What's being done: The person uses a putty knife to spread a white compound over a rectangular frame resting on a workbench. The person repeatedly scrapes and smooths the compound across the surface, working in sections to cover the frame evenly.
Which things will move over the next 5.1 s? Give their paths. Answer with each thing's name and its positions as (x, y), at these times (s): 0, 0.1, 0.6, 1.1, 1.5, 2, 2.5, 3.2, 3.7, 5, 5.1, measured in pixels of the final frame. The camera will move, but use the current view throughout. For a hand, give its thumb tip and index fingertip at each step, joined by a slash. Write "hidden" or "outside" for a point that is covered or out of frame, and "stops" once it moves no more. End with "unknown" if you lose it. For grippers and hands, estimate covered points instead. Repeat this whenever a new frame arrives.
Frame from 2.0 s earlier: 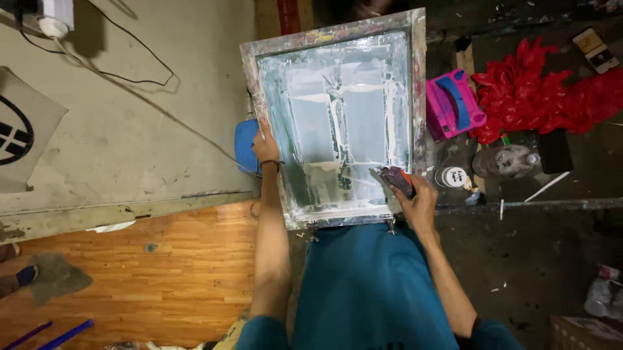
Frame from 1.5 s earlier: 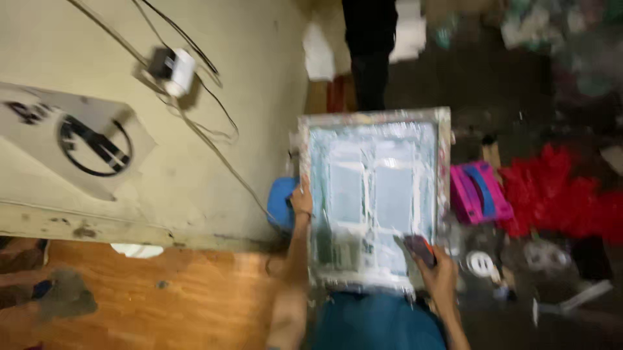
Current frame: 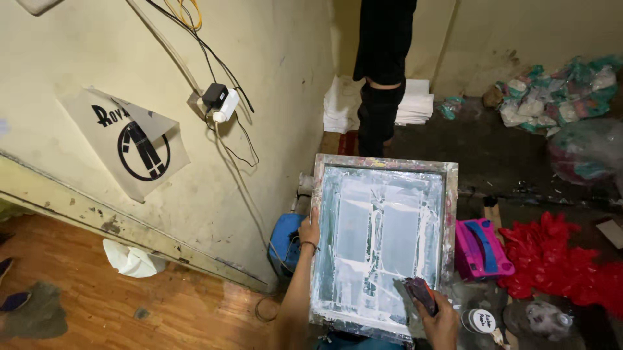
paint-stained screen printing frame: (382, 245) (381, 245) (377, 239) (376, 233) (375, 231) (374, 229) (377, 225) (373, 230) stops
squeegee scraper with red-edged handle: (420, 295) (421, 294) (421, 308) (423, 311) (420, 312) (414, 319) (406, 322) (412, 314) (416, 309) (429, 309) (427, 307)
left hand: (314, 208)/(318, 212) (313, 208)/(319, 215) (312, 209)/(317, 227) (311, 205)/(314, 214) (317, 205)/(316, 214) (319, 207)/(322, 215) (323, 204)/(325, 212) (315, 210)/(315, 219) (319, 205)/(318, 219) (318, 210)/(320, 218) (321, 205)/(321, 210)
right hand: (416, 301)/(424, 292) (416, 301)/(427, 289) (416, 312)/(421, 305) (414, 316)/(425, 311) (411, 316)/(422, 313) (407, 326)/(418, 318) (398, 329)/(407, 323) (408, 318)/(415, 311) (411, 317)/(419, 304) (429, 309)/(436, 310) (431, 307)/(436, 308)

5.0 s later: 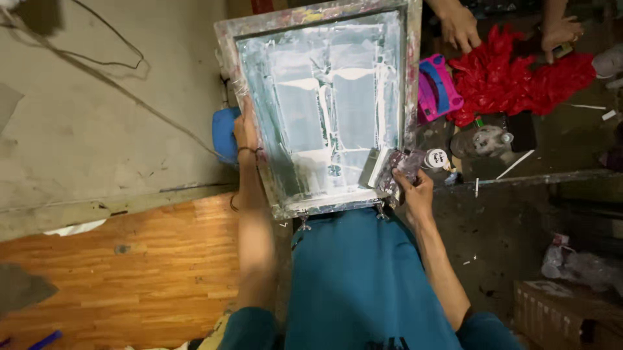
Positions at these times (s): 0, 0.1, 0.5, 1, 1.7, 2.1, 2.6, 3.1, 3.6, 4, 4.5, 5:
squeegee scraper with red-edged handle: (392, 170) (390, 169) (388, 175) (384, 181) (336, 177) (348, 160) (405, 170) (372, 183) (388, 166) (370, 159) (350, 189) (330, 172)
left hand: (247, 101)/(255, 108) (249, 95)/(251, 99) (251, 96)/(258, 105) (250, 96)/(254, 103) (249, 103)/(258, 105) (250, 105)/(258, 106) (251, 108)/(256, 102) (253, 110)/(265, 106) (255, 111)/(264, 105) (255, 108)/(264, 106) (254, 109)/(267, 113) (252, 105)/(265, 106)
right hand: (392, 170)/(398, 169) (393, 168)/(399, 168) (392, 177)/(396, 180) (391, 184)/(394, 187) (341, 180)/(334, 170) (351, 170)/(344, 154) (397, 179)/(416, 163) (365, 183)/(379, 182) (383, 162)/(409, 156) (366, 153)/(376, 155) (353, 192)/(342, 177) (335, 181)/(329, 166)

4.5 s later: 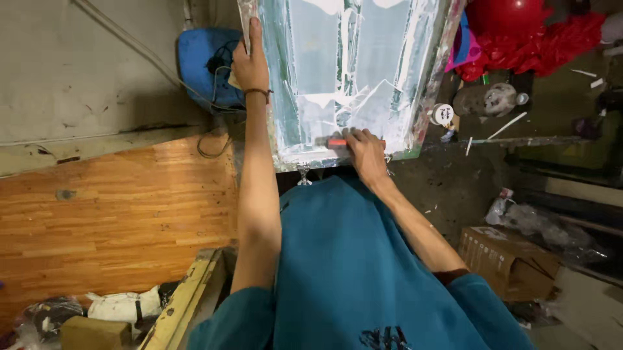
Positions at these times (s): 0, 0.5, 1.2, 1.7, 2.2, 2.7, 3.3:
squeegee scraper with red-edged handle: (352, 143) (333, 123) (395, 4) (372, 11) (359, 90) (321, 69) outside
left hand: (253, 31)/(263, 39) (252, 25)/(262, 29) (251, 25)/(257, 51) (255, 24)/(264, 55) (256, 25)/(256, 40) (256, 22)/(262, 37) (259, 24)/(266, 42)
right hand: (355, 146)/(345, 129) (337, 133)/(333, 115) (398, 8)/outside (373, 16)/(368, 10) (369, 99)/(361, 93) (326, 67)/(322, 78) outside

